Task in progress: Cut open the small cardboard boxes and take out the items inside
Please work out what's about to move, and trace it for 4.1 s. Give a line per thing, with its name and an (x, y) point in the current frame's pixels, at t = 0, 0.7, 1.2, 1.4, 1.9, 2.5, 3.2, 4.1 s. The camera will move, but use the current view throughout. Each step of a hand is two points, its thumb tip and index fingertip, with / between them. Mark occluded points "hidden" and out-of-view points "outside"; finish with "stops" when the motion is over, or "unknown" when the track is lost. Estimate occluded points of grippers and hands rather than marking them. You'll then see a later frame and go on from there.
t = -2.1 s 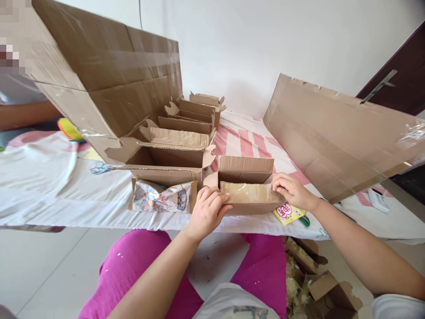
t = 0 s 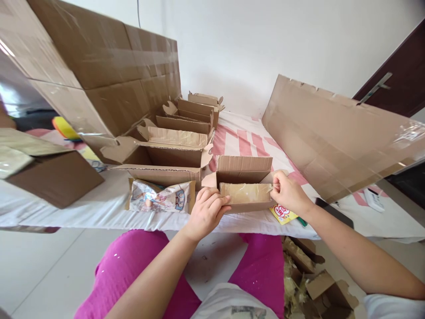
strip of clear tape: (269, 184) (312, 172) (332, 206) hidden hidden hidden hidden hidden
left hand: (230, 206)/(229, 201) (225, 202)/(224, 198) (225, 203)/(226, 197) (228, 204)/(228, 199) (224, 203)/(222, 186) (223, 202)/(227, 194) (222, 201)/(224, 189) (220, 200)/(224, 191)
right hand: (276, 191)/(276, 186) (313, 172)/(317, 171) (335, 199)/(344, 204) unknown

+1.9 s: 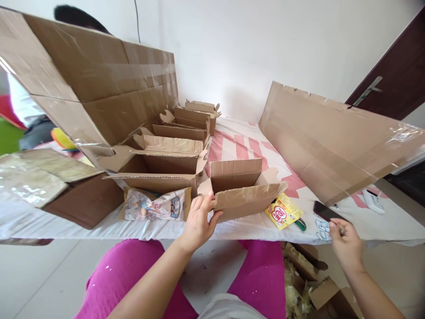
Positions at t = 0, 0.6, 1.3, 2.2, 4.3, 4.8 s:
small open cardboard box: (242, 190) (242, 190) (239, 190) (236, 189) (251, 204) (251, 205)
left hand: (219, 209)/(216, 193) (218, 209)/(221, 200) (217, 207)/(219, 196) (215, 207)/(218, 198) (225, 226)/(231, 229) (225, 230)/(230, 230)
right hand: (330, 223)/(332, 223) (290, 208)/(292, 199) (270, 186)/(269, 190) (278, 179)/(278, 180) unknown

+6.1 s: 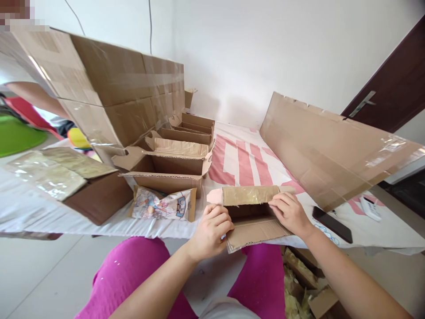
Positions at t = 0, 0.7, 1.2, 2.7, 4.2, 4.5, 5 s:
right hand: (273, 204)/(269, 206) (264, 199)/(262, 199) (258, 193)/(256, 188) (265, 184)/(266, 184) (267, 182)/(269, 183) (268, 182)/(269, 184) (263, 188)/(264, 188)

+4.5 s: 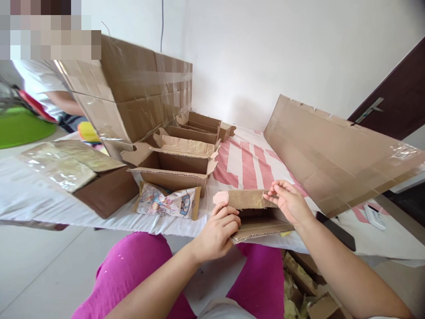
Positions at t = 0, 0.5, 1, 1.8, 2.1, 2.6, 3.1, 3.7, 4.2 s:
small open cardboard box: (257, 215) (257, 214) (258, 215) (258, 212) (257, 213) (255, 211) (256, 208) (260, 210) (252, 205)
left hand: (233, 233)/(239, 234) (233, 232)/(240, 233) (234, 232)/(240, 235) (233, 231)/(241, 231) (232, 232)/(241, 232) (234, 228)/(239, 230) (234, 227)/(236, 228) (233, 228)/(238, 229) (226, 221)/(231, 219)
right hand: (274, 185)/(275, 187) (269, 190)/(269, 190) (264, 195)/(267, 201) (262, 202)/(271, 203) (264, 198)/(267, 202) (260, 212)/(264, 217) (289, 198)/(291, 204) (288, 197)/(288, 195) (275, 221)/(277, 198)

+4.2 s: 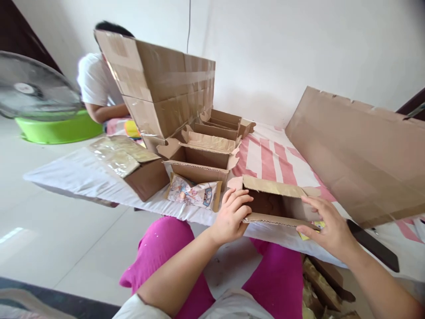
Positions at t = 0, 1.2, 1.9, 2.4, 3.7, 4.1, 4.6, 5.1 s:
small open cardboard box: (274, 203) (270, 204) (266, 202) (263, 204) (208, 153) stops
white and gold snack packet: (193, 192) (201, 182) (211, 158) (213, 148) hidden hidden hidden hidden
empty open cardboard box: (199, 162) (199, 162) (214, 138) (217, 130) stops
open cardboard box with taped flap: (210, 141) (210, 141) (222, 124) (223, 117) stops
left hand: (247, 216)/(252, 215) (203, 187)/(192, 170) (214, 163)/(203, 147) (216, 152)/(205, 138) (193, 154)/(202, 143) (229, 172)/(233, 153) (249, 197)/(258, 186) (250, 198)/(257, 187)
right hand: (298, 223)/(302, 198) (291, 227)/(300, 215) (286, 230)/(294, 216) (284, 232)/(291, 217) (264, 226)/(261, 224) (281, 252)/(277, 249) unknown

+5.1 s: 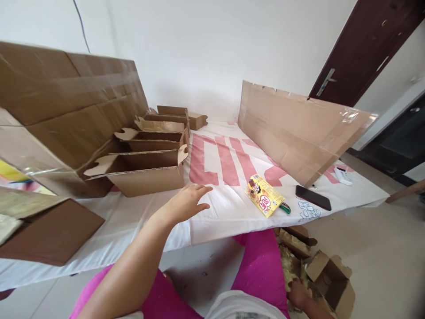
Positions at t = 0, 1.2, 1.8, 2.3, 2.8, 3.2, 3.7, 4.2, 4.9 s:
yellow snack box: (264, 196) (219, 174) (213, 170) (172, 191) (148, 193) (144, 192) stops
small tape-sealed cardboard box: (43, 226) (43, 226) (43, 226) (43, 226) (43, 226) (43, 226) (41, 227) (171, 226) (243, 202)
left hand: (208, 203)/(213, 189) (206, 180)/(204, 169) (205, 179)/(198, 172) (160, 199)/(157, 195) (135, 201)/(125, 197) (24, 192)/(17, 189) outside (128, 229)/(128, 230) (211, 187)/(211, 185)
right hand: (287, 284)/(292, 284) (229, 182)/(232, 173) (223, 175)/(223, 167) (190, 194)/(192, 182) (175, 200)/(178, 192) (171, 206)/(172, 206) (167, 213)/(165, 204) (195, 239)/(200, 211) (271, 211)/(268, 204)

